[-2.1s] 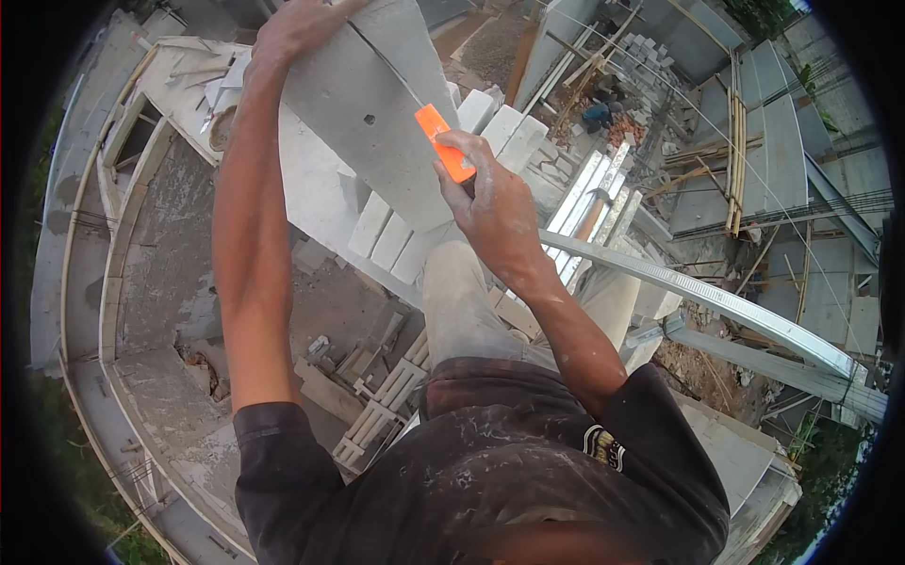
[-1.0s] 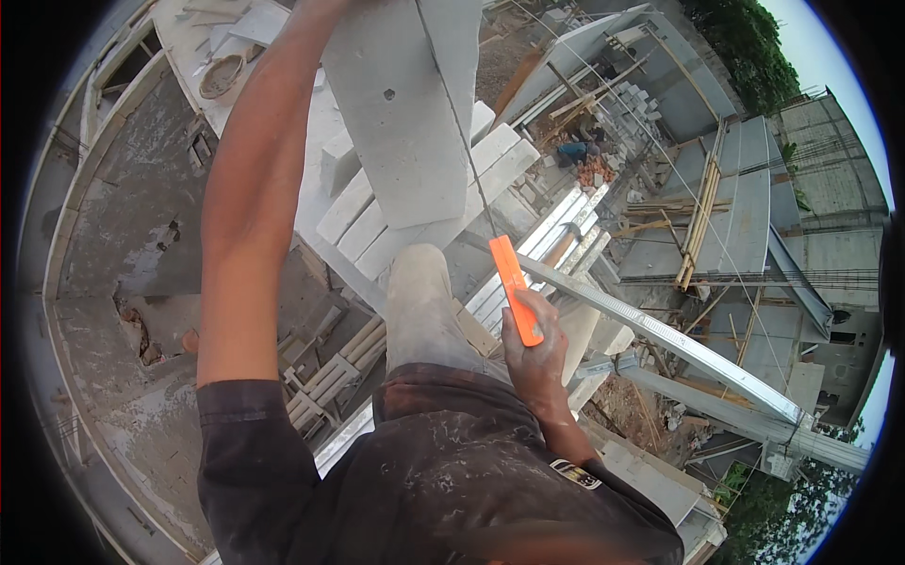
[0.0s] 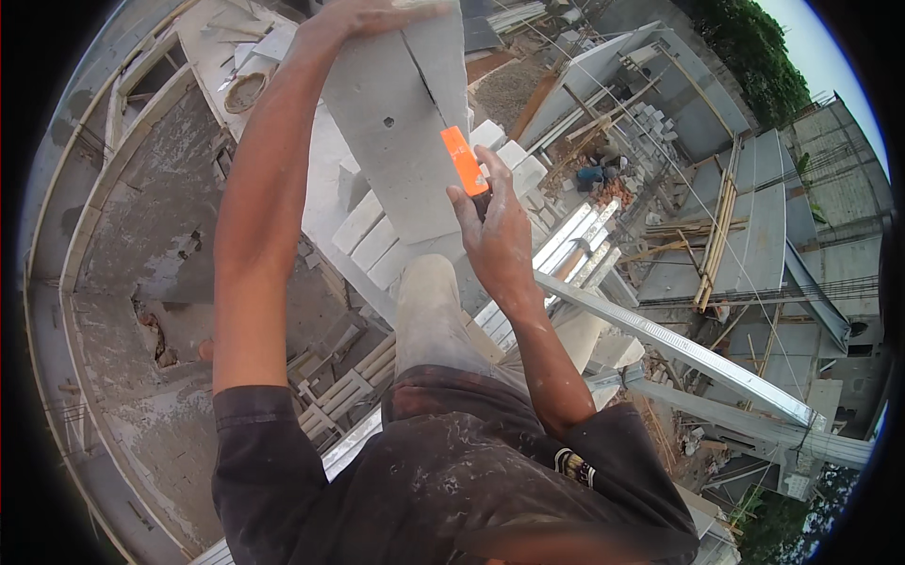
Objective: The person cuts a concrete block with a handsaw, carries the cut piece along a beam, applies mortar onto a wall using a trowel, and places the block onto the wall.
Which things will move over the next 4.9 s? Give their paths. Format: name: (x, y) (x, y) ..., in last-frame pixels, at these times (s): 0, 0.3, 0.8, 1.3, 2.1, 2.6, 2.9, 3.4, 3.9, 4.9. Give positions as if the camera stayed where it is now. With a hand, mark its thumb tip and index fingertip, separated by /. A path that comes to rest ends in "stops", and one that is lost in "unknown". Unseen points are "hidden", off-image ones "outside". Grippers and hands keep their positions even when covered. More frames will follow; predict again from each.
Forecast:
handsaw with orange handle: (452, 138) (506, 253) (488, 242) (502, 248) (473, 153) (480, 195) (502, 273) (480, 230) (473, 206) (485, 165)
large grey concrete block: (393, 124) (390, 123) (387, 125) (397, 124) (412, 130) (395, 129) (392, 127) (386, 130) (392, 134) (417, 139)
left hand: (438, 8)/outside (427, 0)/outside (419, 10)/(383, 6) (461, 17)/(416, 1) (468, 24)/outside (454, 12)/outside (441, 9)/outside (425, 13)/outside (436, 17)/outside (215, 122)/(190, 97)
right hand: (456, 193)/(481, 154) (522, 331)/(545, 300) (498, 318)/(517, 288) (508, 317)/(530, 285) (472, 204)/(492, 173) (485, 252)/(505, 222) (509, 333)/(528, 303) (481, 286)/(501, 253) (479, 249)/(494, 216) (497, 200)/(509, 174)

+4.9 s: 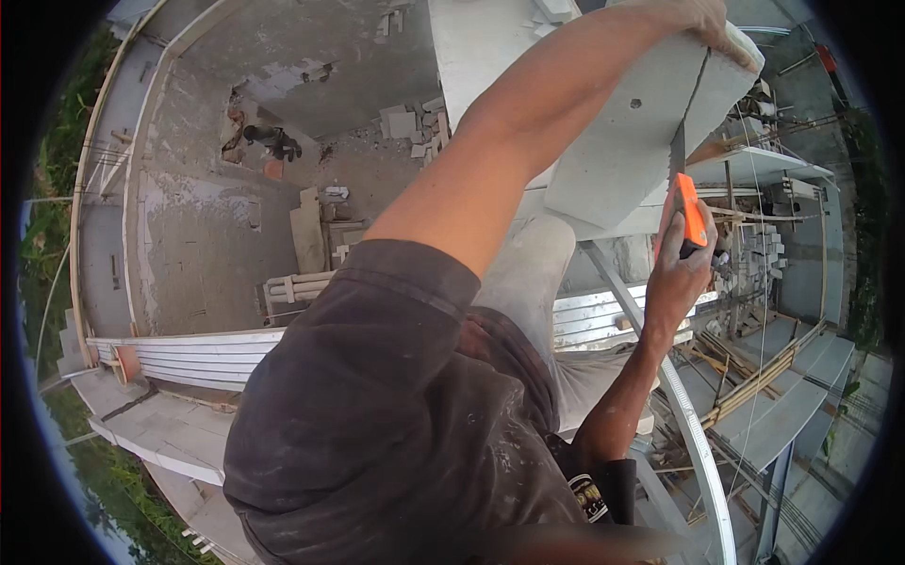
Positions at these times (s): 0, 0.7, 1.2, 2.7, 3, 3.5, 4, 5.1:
handsaw with orange handle: (683, 184) (651, 206) (672, 217) (643, 223) (621, 293) (624, 303) (626, 312) (630, 276)
large grey concrete block: (633, 116) (598, 108) (636, 129) hidden hidden (610, 90) (606, 95) hidden
left hand: outside (660, 13)/outside (745, 78)/(732, 33) unknown
right hand: (677, 220)/(695, 205) (634, 258)/(663, 242) (651, 260)/(678, 249) (620, 268)/(648, 251) (595, 338)/(628, 322) (601, 340)/(628, 322) (604, 347)/(630, 331) (615, 309)/(642, 291)

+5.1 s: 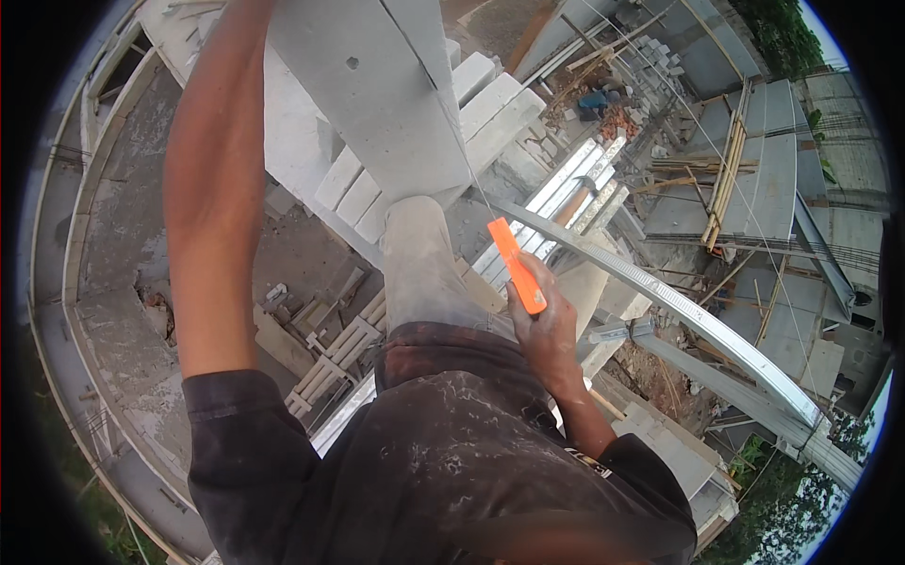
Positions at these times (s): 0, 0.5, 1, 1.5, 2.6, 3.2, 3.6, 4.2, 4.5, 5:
handsaw with orange handle: (498, 227) (485, 191) (472, 153) (460, 122) (486, 220) (503, 258) (508, 269) (490, 218) (507, 262) (500, 246)
right hand: (505, 267)/(520, 233) (490, 240)/(503, 206) (475, 220)/(487, 184) (466, 196)/(476, 157) (488, 288)/(501, 250) (500, 311)/(513, 273) (508, 320)/(523, 284) (490, 286)/(504, 246) (510, 314)/(522, 275) (504, 309)/(516, 277)

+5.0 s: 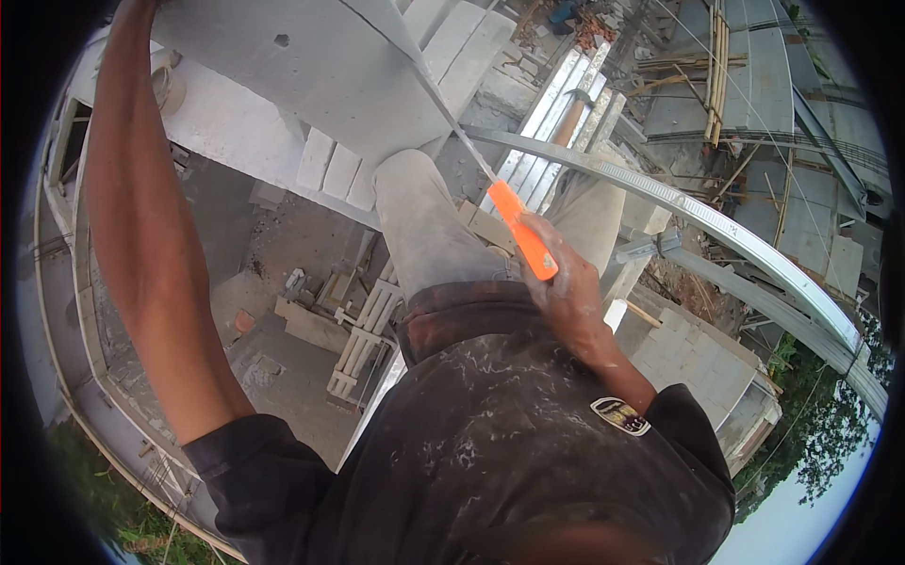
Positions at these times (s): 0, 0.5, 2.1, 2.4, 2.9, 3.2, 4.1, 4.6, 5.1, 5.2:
handsaw with orange handle: (498, 189) (491, 148) (483, 200) (433, 126) (449, 160) (429, 112) (434, 115) (438, 97) (481, 186) (466, 155)
large grey concrete block: (297, 54) (324, 40) (302, 48) (293, 59) (292, 60) (302, 54) (305, 55) stops
right hand: (519, 255)/(523, 219) (511, 208)/(514, 164) (503, 249)/(508, 205) (457, 189)/(456, 146) (475, 224)/(479, 177) (446, 178)/(450, 137) (455, 187)/(453, 143) (446, 156)/(438, 112) (509, 268)/(512, 220) (492, 228)/(494, 181)

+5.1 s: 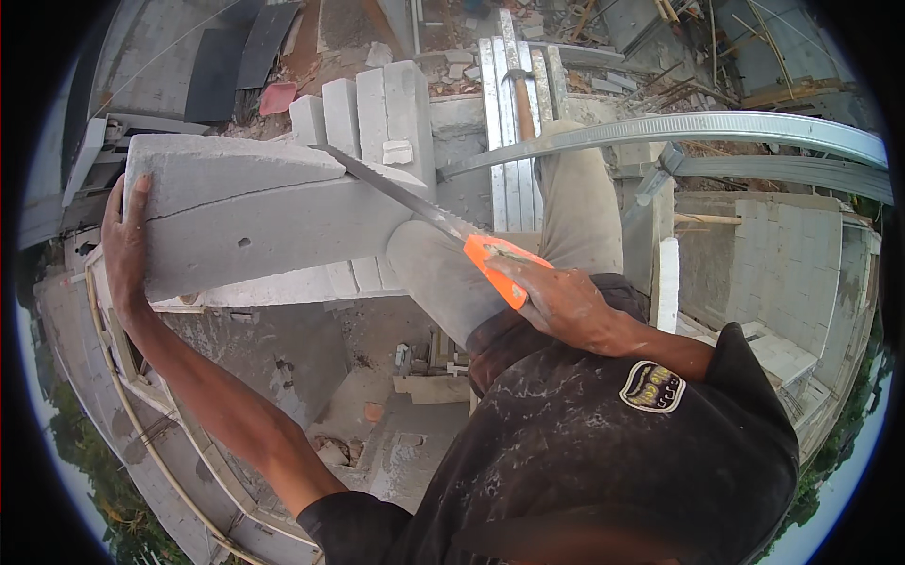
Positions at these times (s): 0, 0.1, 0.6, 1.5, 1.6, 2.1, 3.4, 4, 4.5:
handsaw with orange handle: (460, 233) (432, 214) (386, 192) (420, 216) (411, 208) (403, 177) (404, 130) stops
large grey concrete block: (259, 234) (259, 234) (261, 235) (261, 239) (263, 240) (261, 237) (247, 269) (216, 258) (213, 232)
wedge-shaped concrete offcut: hidden hidden hidden hidden hidden hidden (224, 169) (383, 100) (373, 130)
left hand: (144, 177)/(130, 179) (146, 183)/(127, 184) (144, 189)/(122, 189) (150, 182)/(125, 186) (149, 183)/(125, 189) (163, 178)/(135, 185) (192, 194)/(137, 189) (186, 201)/(144, 195) (183, 216)/(152, 206)
right hand: (514, 295)/(491, 255) (485, 266)/(461, 227) (447, 244)/(419, 204) (467, 254)/(436, 214) (461, 254)/(431, 214) (462, 220)/(435, 183) (233, 210)/(183, 124) (366, 129)/(325, 115) (369, 161)/(337, 136)

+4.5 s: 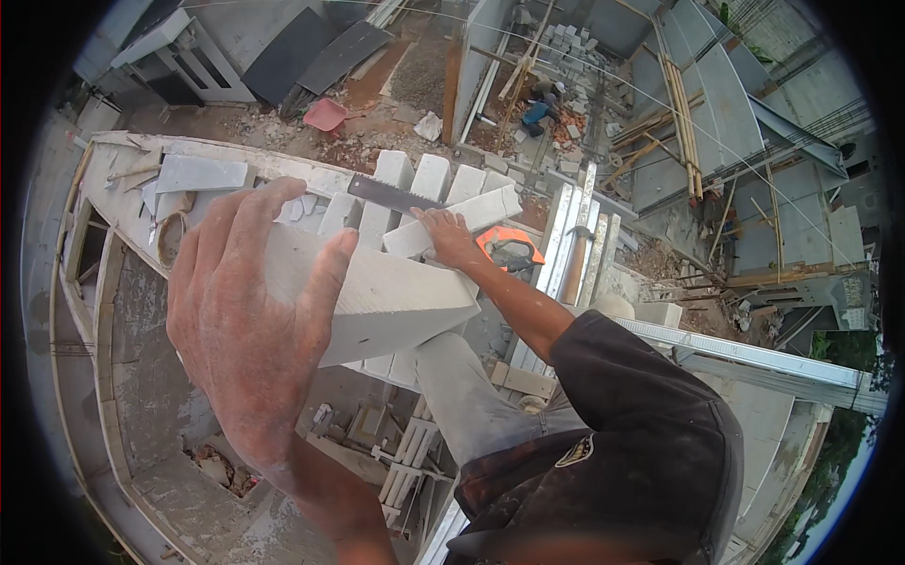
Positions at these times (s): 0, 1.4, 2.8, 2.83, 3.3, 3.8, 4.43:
large grey concrete block: (379, 297) (399, 322) (494, 348) (497, 339) (492, 337) hidden hidden
left hand: (338, 244)/(292, 192) (313, 369)/(324, 256) (611, 280)/(606, 260) (613, 274)/(608, 255) (606, 455)/(553, 461) outside outside
right hand: (435, 247)/(421, 208) (617, 510)/(615, 480) (549, 280)/(536, 309) (552, 275)/(538, 302) (477, 314)/(477, 320) unknown

